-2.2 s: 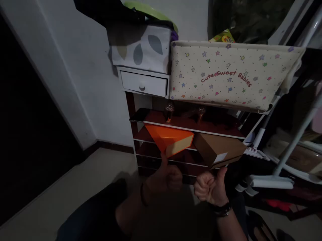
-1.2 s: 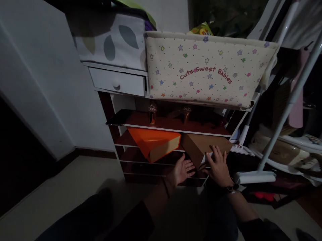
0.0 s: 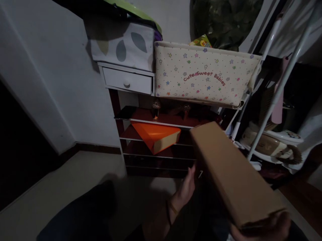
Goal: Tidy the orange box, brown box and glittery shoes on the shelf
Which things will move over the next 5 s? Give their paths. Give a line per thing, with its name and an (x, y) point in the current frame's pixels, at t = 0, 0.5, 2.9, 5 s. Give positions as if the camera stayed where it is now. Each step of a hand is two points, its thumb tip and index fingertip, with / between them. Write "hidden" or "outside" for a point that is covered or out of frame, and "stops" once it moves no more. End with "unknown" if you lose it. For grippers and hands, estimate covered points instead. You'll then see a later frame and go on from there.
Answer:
brown cardboard shoe box: (208, 156) (211, 161) (197, 140) (196, 142)
orange shoe box: (156, 136) (156, 136) (156, 136) (153, 164)
left hand: (188, 167)/(198, 161) (197, 176)/(193, 158) (185, 145)/(177, 139) (138, 168)/(138, 159)

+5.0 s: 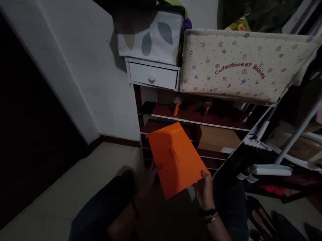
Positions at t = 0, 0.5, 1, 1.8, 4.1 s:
brown cardboard shoe box: (217, 140) (217, 140) (217, 140) (216, 138) (216, 129)
orange shoe box: (177, 159) (180, 142) (181, 135) (182, 134) (181, 129)
right hand: (202, 171)/(201, 168) (193, 154)/(197, 152) (187, 149)/(195, 143) (232, 136)/(228, 137) (200, 105)/(203, 106)

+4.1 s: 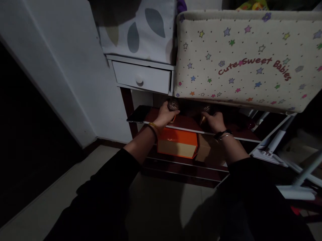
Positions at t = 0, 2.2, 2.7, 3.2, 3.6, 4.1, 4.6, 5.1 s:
glittery gold shoe: (205, 114) (188, 113) stops
dark red shoe: hidden hidden hidden (238, 122) (229, 116) (224, 116) (219, 115) (220, 116)
left hand: (179, 111)/(172, 102) (218, 111)/(210, 109) (215, 112)/(210, 112) (214, 112)/(208, 112) (216, 114)/(208, 111) (214, 111)/(208, 110) (211, 112)/(207, 111) (212, 112)/(206, 108)
right hand: (201, 111)/(204, 112) (216, 117)/(219, 114) unknown

